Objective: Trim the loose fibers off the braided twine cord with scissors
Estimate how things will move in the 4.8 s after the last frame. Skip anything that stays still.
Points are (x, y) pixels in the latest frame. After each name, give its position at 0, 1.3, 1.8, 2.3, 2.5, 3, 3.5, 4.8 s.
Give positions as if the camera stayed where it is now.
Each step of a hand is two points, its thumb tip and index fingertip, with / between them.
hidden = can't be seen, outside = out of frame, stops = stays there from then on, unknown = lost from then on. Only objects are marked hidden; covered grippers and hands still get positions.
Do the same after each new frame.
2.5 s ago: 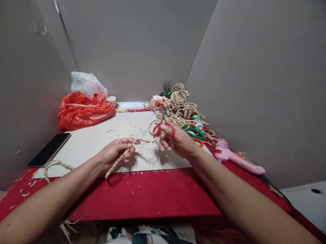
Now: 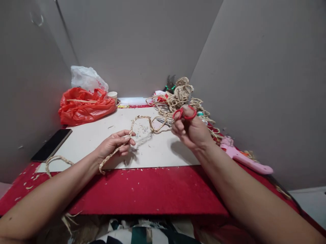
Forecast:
small red-handled scissors: (184, 110) (147, 146) (146, 142) (146, 147) (145, 148) (142, 146) (143, 143) (152, 132)
left hand: (132, 139)/(134, 135) (132, 139)/(133, 135) (133, 139)/(133, 136) (128, 134)/(131, 129) (128, 133)/(130, 129) (130, 137)/(132, 132) (134, 139)/(132, 137) (131, 136)/(133, 136)
right hand: (184, 105)/(178, 118) (149, 143)/(151, 161) (147, 142)/(156, 154) (147, 156)/(158, 162) (140, 159)/(157, 157) (141, 153)/(151, 155) (144, 150)/(151, 145) (147, 138)/(160, 147)

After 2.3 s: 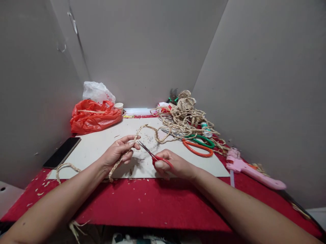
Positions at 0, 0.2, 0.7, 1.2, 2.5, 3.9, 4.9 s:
small red-handled scissors: (153, 157) (152, 157) (149, 155) (149, 153) (158, 142) (178, 128) (154, 152)
braided twine cord: (133, 142) (133, 142) (134, 144) (137, 147) (136, 145) (152, 162) (137, 143)
left hand: (136, 143)/(138, 139) (135, 143)/(137, 138) (138, 146)/(139, 142) (141, 148)/(139, 146) (138, 146)/(140, 145) (156, 171)/(154, 158) (139, 145)/(140, 146)
right hand: (154, 165)/(165, 172) (147, 168)/(163, 167) (148, 162)/(157, 165) (150, 159)/(157, 155) (154, 148)/(166, 157) (181, 123)/(172, 137) (151, 159)/(160, 161)

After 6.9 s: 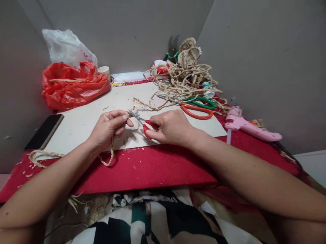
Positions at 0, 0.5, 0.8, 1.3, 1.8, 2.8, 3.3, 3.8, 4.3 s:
braided twine cord: (127, 117) (122, 112) (124, 114) (127, 116) (126, 115) (124, 112) (129, 119) stops
left hand: (130, 117)/(130, 117) (125, 115)/(128, 110) (127, 115)/(130, 109) (130, 117)/(130, 114) (129, 118)/(128, 116) (126, 113)/(129, 115) (130, 119)/(132, 123) stops
right hand: (145, 129)/(153, 129) (146, 124)/(155, 127) (146, 125)/(155, 127) (146, 127)/(153, 127) (147, 127)/(152, 129) (148, 126)/(155, 124) (146, 128)/(153, 125) (149, 130)/(159, 131) (149, 132)/(161, 133)

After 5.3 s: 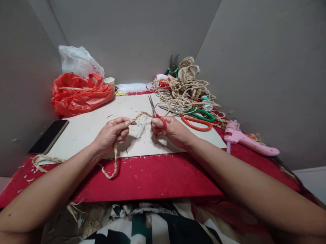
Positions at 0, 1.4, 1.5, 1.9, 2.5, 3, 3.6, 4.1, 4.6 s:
small red-handled scissors: (155, 114) (169, 105) (172, 102) (169, 106) (176, 101) (173, 104) (146, 132) stops
braided twine cord: (132, 121) (151, 143) (151, 144) (152, 144) (138, 128) (134, 123) (130, 121) (130, 121) (127, 119)
left hand: (132, 123)/(133, 124) (153, 145)/(154, 150) (155, 148)/(154, 152) (154, 148)/(154, 145) (138, 130)/(139, 129) (134, 126)/(136, 126) (132, 123)/(133, 122) (133, 124)/(132, 123) (128, 120)/(130, 122)
right hand: (150, 120)/(156, 131) (167, 103)/(167, 123) (170, 101)/(169, 122) (167, 106)/(165, 124) (170, 99)/(157, 109) (169, 104)/(165, 120) (149, 129)/(152, 151) (149, 126)/(157, 145) (152, 132)/(157, 150)

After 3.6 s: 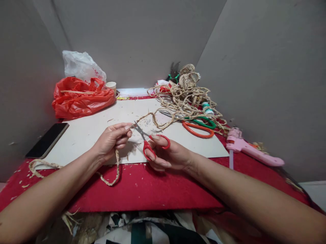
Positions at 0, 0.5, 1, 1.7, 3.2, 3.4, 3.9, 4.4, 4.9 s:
small red-handled scissors: (148, 139) (148, 138) (149, 138) (148, 137) (145, 138) (146, 142) (165, 115) (156, 124) (165, 117)
braided twine cord: (131, 127) (131, 127) (128, 124) (129, 126) (126, 129) (129, 131) (131, 129) (141, 142) (132, 132)
left hand: (133, 129)/(134, 128) (134, 130)/(133, 129) (129, 125)/(131, 127) (131, 127)/(134, 128) (131, 130)/(132, 130) (129, 130)/(132, 131) (130, 132)/(132, 131) (144, 145)/(146, 143) (135, 135)/(139, 134)
right hand: (151, 136)/(153, 160) (150, 133)/(159, 153) (154, 139)/(159, 159) (151, 132)/(156, 156) (151, 136)/(161, 154) (147, 140)/(158, 157) (165, 114)/(159, 126) (151, 125)/(145, 132) (158, 118)/(150, 123)

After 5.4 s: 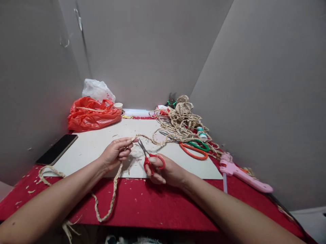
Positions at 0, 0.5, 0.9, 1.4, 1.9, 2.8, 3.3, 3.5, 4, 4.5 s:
left hand: (133, 143)/(137, 142) (134, 145)/(139, 144) (135, 147)/(136, 145) (135, 145)/(135, 145) (137, 144)/(138, 141) (138, 149)/(138, 144) (137, 146)/(136, 142) (135, 145)/(135, 140) (137, 143)/(137, 144) (136, 142)/(138, 143)
right hand: (148, 158)/(149, 175) (150, 159)/(152, 178) (152, 157)/(152, 175) (151, 153)/(160, 167) (154, 153)/(156, 173) (153, 151)/(155, 170) (152, 153)/(161, 169) (152, 155)/(158, 173) (155, 151)/(158, 171) (156, 152)/(161, 171)

